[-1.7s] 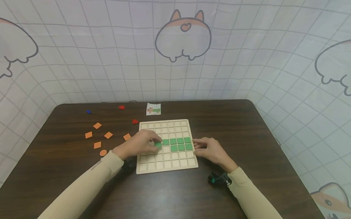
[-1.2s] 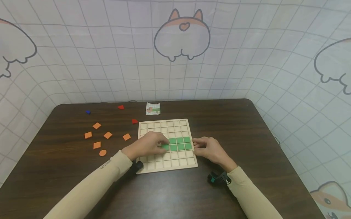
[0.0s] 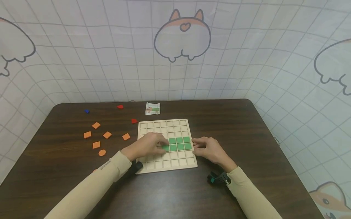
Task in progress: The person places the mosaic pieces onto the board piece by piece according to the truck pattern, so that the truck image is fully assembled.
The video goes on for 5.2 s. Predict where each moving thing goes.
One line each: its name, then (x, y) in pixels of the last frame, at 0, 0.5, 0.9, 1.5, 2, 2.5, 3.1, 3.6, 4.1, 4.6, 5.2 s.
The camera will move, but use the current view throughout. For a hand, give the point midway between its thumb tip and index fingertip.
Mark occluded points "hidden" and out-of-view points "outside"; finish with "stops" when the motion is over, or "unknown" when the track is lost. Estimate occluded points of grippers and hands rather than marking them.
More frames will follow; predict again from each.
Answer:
orange square tile: (126, 137) (126, 137) (126, 137) (126, 137) (126, 136) (127, 137) (129, 139) (136, 139) (144, 142) (152, 144) (157, 147)
left hand: (168, 146) (162, 143) (152, 138) (134, 135) (129, 135) (129, 136) (131, 137) (138, 139) (146, 140) (154, 142) (158, 145)

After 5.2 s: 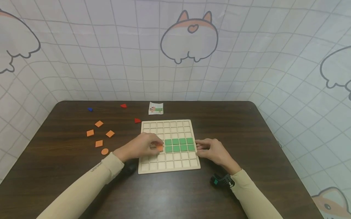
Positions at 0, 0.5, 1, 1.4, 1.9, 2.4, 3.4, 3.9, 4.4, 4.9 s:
left hand: (162, 146) (163, 147) (163, 147) (163, 147) (163, 147) (157, 145) (108, 138) (103, 141) (103, 142) (105, 138)

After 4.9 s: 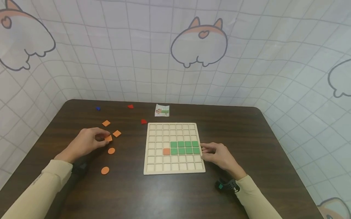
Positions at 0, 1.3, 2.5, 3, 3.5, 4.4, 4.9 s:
orange square tile: (109, 139) (132, 134) (158, 139) (164, 142) stops
left hand: (112, 138) (134, 134) (161, 139) (167, 142) (168, 142) (168, 142) (151, 135)

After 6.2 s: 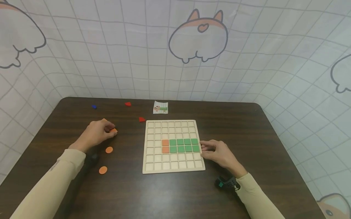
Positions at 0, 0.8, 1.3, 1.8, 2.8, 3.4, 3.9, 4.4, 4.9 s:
orange square tile: (114, 131) (123, 128) (138, 128) (154, 131) (166, 136) stops
left hand: (119, 130) (127, 127) (142, 127) (156, 131) (169, 135) (169, 135) (158, 127) (146, 121) (145, 121)

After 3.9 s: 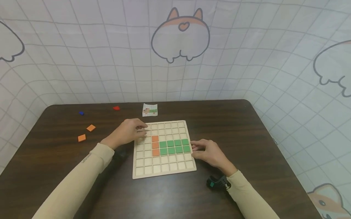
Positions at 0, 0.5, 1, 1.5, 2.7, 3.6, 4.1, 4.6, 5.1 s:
red quarter-circle tile: (131, 123) (131, 123) (131, 123) (130, 124) (139, 134) (147, 139) stops
left hand: (147, 129) (135, 124) (134, 124) (134, 125) (143, 134) (151, 138) (152, 139) (150, 139) (145, 136)

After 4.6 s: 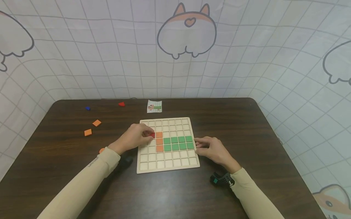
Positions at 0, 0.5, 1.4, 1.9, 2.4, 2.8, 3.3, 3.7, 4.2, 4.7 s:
left hand: (154, 135) (149, 132) (126, 108) (125, 107) (125, 104) stops

